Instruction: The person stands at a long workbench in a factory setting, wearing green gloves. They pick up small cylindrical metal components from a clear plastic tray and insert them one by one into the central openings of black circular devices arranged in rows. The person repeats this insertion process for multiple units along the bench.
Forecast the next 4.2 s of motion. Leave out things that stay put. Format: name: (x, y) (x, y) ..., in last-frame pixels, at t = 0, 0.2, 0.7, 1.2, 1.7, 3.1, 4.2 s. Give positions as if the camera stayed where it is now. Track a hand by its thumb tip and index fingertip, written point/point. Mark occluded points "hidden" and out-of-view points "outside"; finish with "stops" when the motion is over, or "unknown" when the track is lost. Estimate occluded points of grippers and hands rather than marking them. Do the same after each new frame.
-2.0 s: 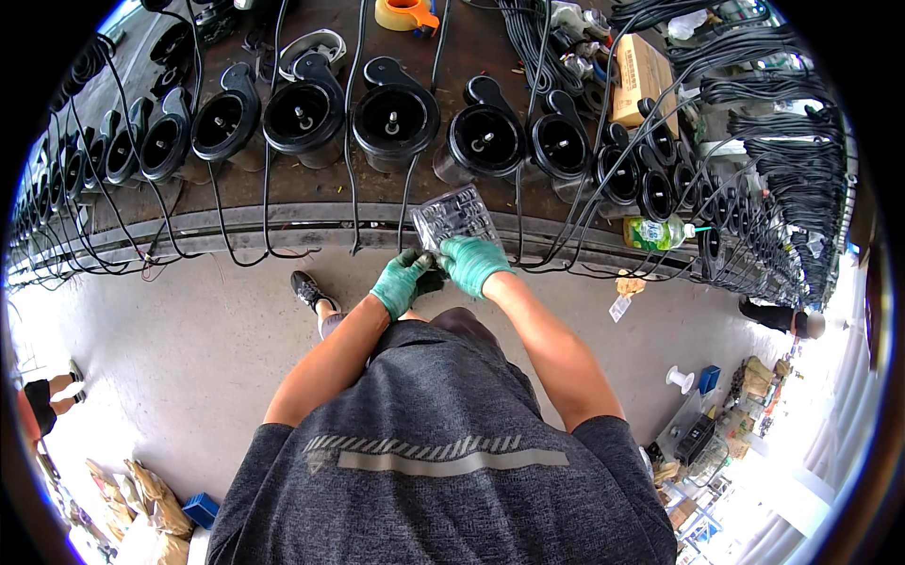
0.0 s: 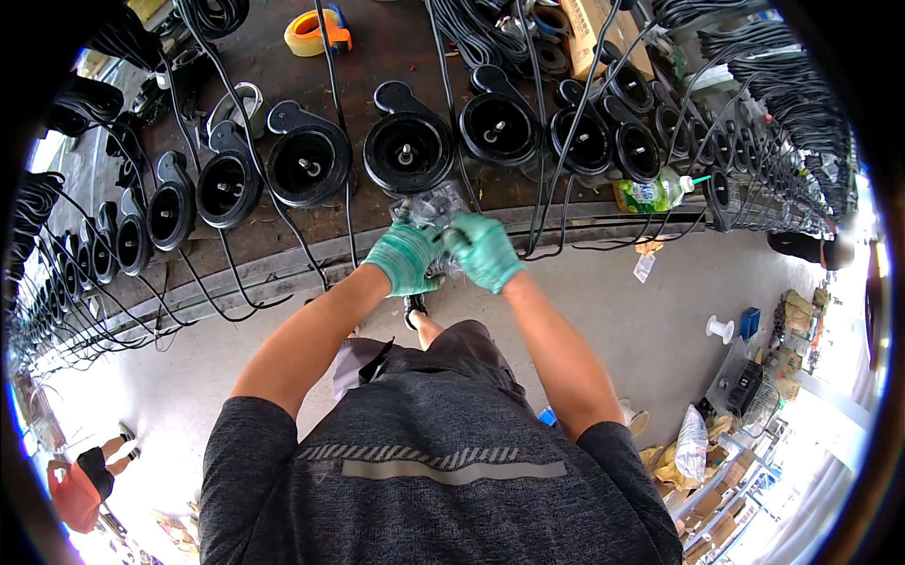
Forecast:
clear plastic tray of metal components: (431, 229) (440, 230) (438, 221) (437, 225) (375, 237) stops
clear plastic lid: (440, 216) (485, 222) (521, 270) (506, 288) (474, 304) (353, 294) (347, 300)
left hand: (432, 285)/(444, 241) (438, 278)/(461, 229) (437, 285)/(455, 230) (406, 274)/(418, 249) (396, 208)/(390, 197) (319, 309)/(332, 282) (327, 294)/(336, 274)
right hand: (448, 235)/(455, 235) (517, 241)/(525, 246) (560, 297)/(547, 284) (548, 304)/(535, 297) (502, 317)/(488, 302) (399, 271)/(395, 263) (378, 274)/(376, 253)

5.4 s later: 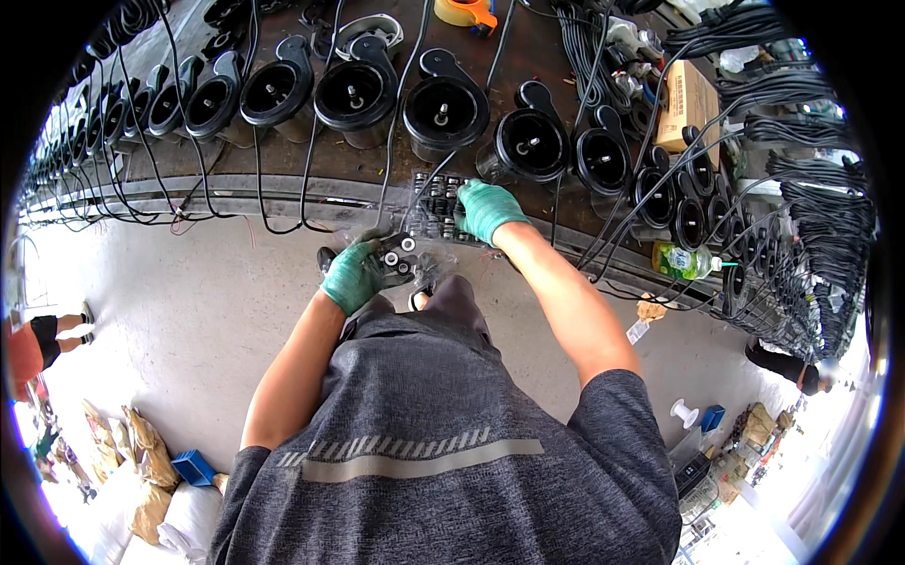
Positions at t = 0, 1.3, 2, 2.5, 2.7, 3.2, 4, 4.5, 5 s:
clear plastic lid: (403, 254) (398, 249) (387, 256) (389, 257) (390, 256) (391, 254) (386, 258) (378, 259) (377, 257)
bunch of small black and white rings: (399, 256) (406, 250) (384, 261) (387, 261) (388, 260) (388, 258) (389, 262) (374, 266) (375, 264)
left hand: (373, 238)/(392, 226) (381, 232)/(399, 223) (362, 242)/(383, 232) (365, 242)/(384, 233) (367, 240)/(385, 232) (369, 240)/(386, 231) (370, 238)/(387, 227) (352, 244)/(370, 233) (348, 242)/(366, 232)
right hand: (461, 216)/(465, 202) (433, 231)/(424, 217) (450, 205)/(448, 203) (442, 215)/(446, 195) (443, 216)/(440, 194) (446, 219)/(429, 205) (407, 257)/(397, 238) (431, 216)/(433, 197) (433, 203)/(433, 199)

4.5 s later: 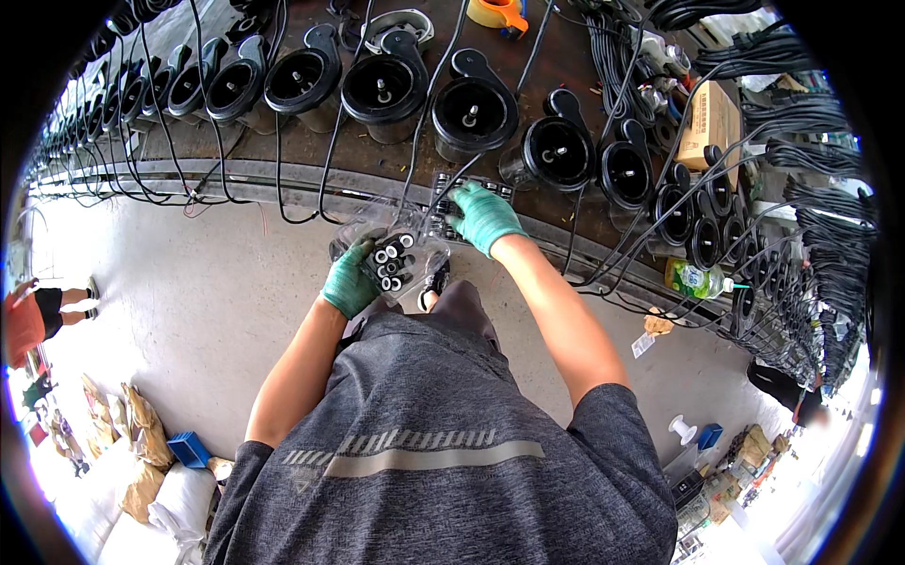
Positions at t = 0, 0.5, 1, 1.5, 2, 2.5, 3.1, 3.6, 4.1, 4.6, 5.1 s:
clear plastic tray of metal components: (467, 209) (467, 209) (467, 209) (467, 209) (467, 209) (467, 209) (462, 211) (485, 253) (303, 257) (129, 313) (79, 304)
clear plastic lid: (394, 256) (393, 254) (394, 255) (428, 254) (542, 246) (577, 240) (579, 242) (579, 242) (579, 242) hidden hidden
bunch of small black and white rings: (390, 263) (391, 261) (393, 260) (425, 258) (530, 256) (578, 245) (578, 241) (578, 241) hidden hidden hidden
left hand: (369, 238)/(388, 229) (365, 237)/(384, 228) (369, 237)/(388, 227) (402, 230)/(422, 225) (524, 229)/(535, 231) (552, 223)/(545, 207) (410, 242)/(409, 225) (426, 240)/(433, 234) (261, 260)/(307, 239) (115, 340)/(134, 278) (75, 331)/(87, 282)
right hand: (451, 216)/(454, 197) (454, 204)/(454, 200) (444, 218)/(454, 205) (545, 224)/(570, 203) (608, 255)/(617, 247) (598, 265)/(610, 255) (495, 216)/(506, 216) (516, 265)/(524, 264) (355, 242)/(365, 235) (141, 286)/(130, 253) (92, 272)/(90, 264)

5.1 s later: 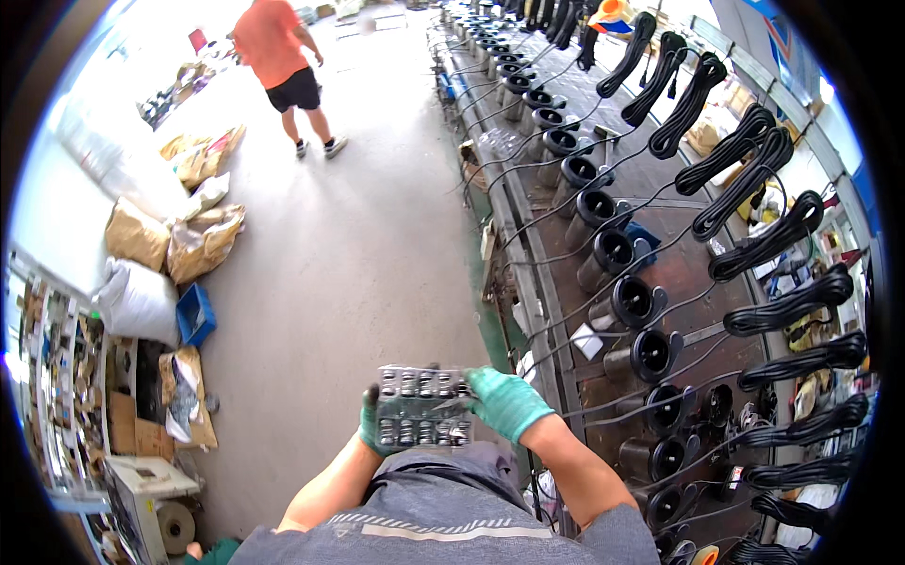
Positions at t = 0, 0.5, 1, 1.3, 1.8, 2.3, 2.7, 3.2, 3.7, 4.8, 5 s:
clear plastic tray of metal components: (424, 408) (410, 224) (418, 120) (435, 98) (469, 89) (491, 100) (496, 117) (515, 123) (522, 127) (537, 161) (546, 163)
small cylindrical metal component: hidden hidden (448, 127) (467, 99) (542, 130) (594, 187) (587, 189) (584, 199) hidden hidden hidden
left hand: (368, 380)/(439, 369) (371, 208)/(426, 215) (396, 107)/(438, 128) (413, 84)/(445, 105) (459, 76)/(482, 91) (489, 81)/(508, 105) (484, 96)/(507, 118) (505, 104)/(526, 131) (525, 119)/(540, 147) (530, 142)/(548, 168) (540, 144)/(557, 174)
right hand: (465, 400)/(470, 380) (447, 235)/(450, 223) (446, 130)/(454, 127) (466, 104)/(474, 98) (541, 126)/(543, 133) (594, 183)/(590, 192) (588, 184)/(581, 193) (584, 198)/(588, 202) (540, 143)/(561, 144) (602, 218)/(595, 227) (603, 220)/(605, 230)

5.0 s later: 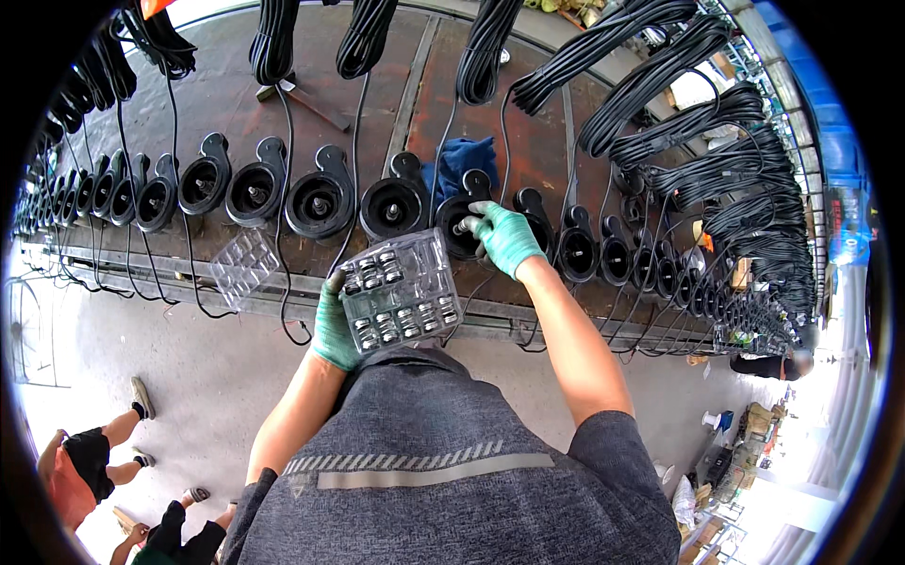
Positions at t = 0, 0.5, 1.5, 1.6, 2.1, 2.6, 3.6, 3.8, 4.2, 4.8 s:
clear plastic tray of metal components: (399, 292) (422, 295) (446, 304) (450, 304) (454, 301) (463, 294) (507, 290) (515, 294) (516, 288) (537, 282)
small cylindrical metal component: hidden hidden (449, 275) (476, 266) (521, 236) (513, 240) hidden hidden hidden hidden
small cylindrical metal component: hidden hidden hidden hidden hidden hidden (541, 312) (543, 315) (576, 251) (572, 251)
left hand: (336, 267)/(388, 258) (380, 296)/(414, 277) (414, 300)/(445, 289) (421, 303)/(453, 287) (423, 304)/(452, 287) (430, 296)/(457, 278) (471, 284)/(504, 269) (478, 289)/(509, 270) (485, 293)/(513, 267) (509, 296)/(536, 274)
right hand: (468, 221)/(469, 219) (465, 229)/(464, 224) (457, 293)/(452, 259) (481, 270)/(481, 248) (523, 233)/(519, 246) (514, 242)/(516, 237) (544, 329)/(536, 296) (547, 331)/(542, 296) (582, 246)/(572, 253) (571, 252)/(573, 244)

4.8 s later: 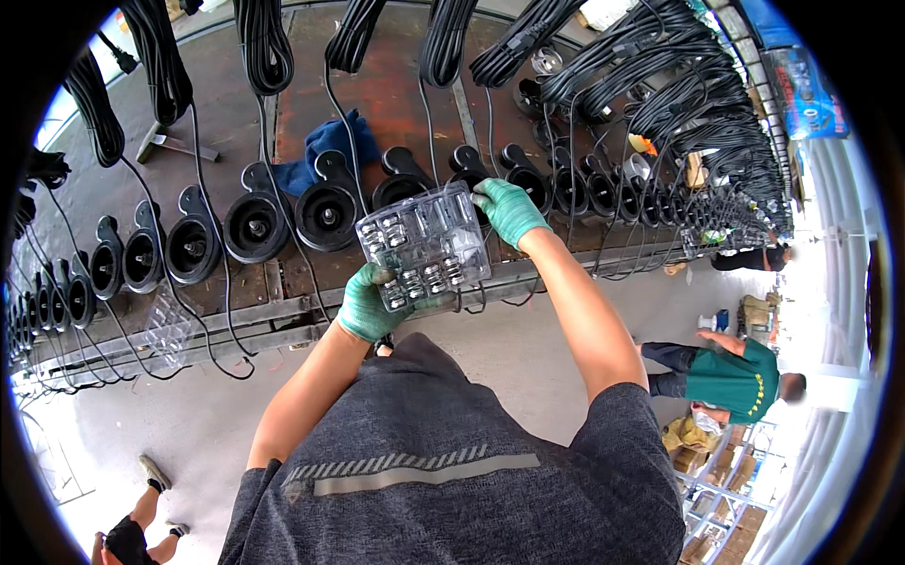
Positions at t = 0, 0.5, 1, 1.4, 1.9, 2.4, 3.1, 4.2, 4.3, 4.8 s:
clear plastic tray of metal components: (423, 247) (435, 240) (467, 253) (503, 259) (497, 240) (511, 223) (511, 226) (556, 236) stops
small cylindrical metal component: hidden hidden hidden (527, 266) (514, 187) (519, 192) hidden hidden hidden hidden
small cylindrical metal component: hidden hidden hidden hidden hidden hidden (531, 247) (552, 187) (549, 187) hidden
left hand: (389, 275)/(425, 238) (407, 267)/(433, 229) (462, 281)/(457, 240) (498, 283)/(492, 247) (484, 268)/(485, 229) (491, 246)/(500, 217) (499, 237)/(504, 220) (553, 250)/(541, 230) (545, 245)/(537, 230) (537, 237)/(544, 232)
right hand: (475, 198)/(477, 188) (469, 203)/(469, 201) (512, 267)/(497, 237) (536, 273)/(520, 249) (514, 185)/(511, 195) (510, 195)/(509, 190) (541, 258)/(526, 231) (556, 189)/(551, 179) (554, 192)/(550, 185) (576, 203)/(571, 186)

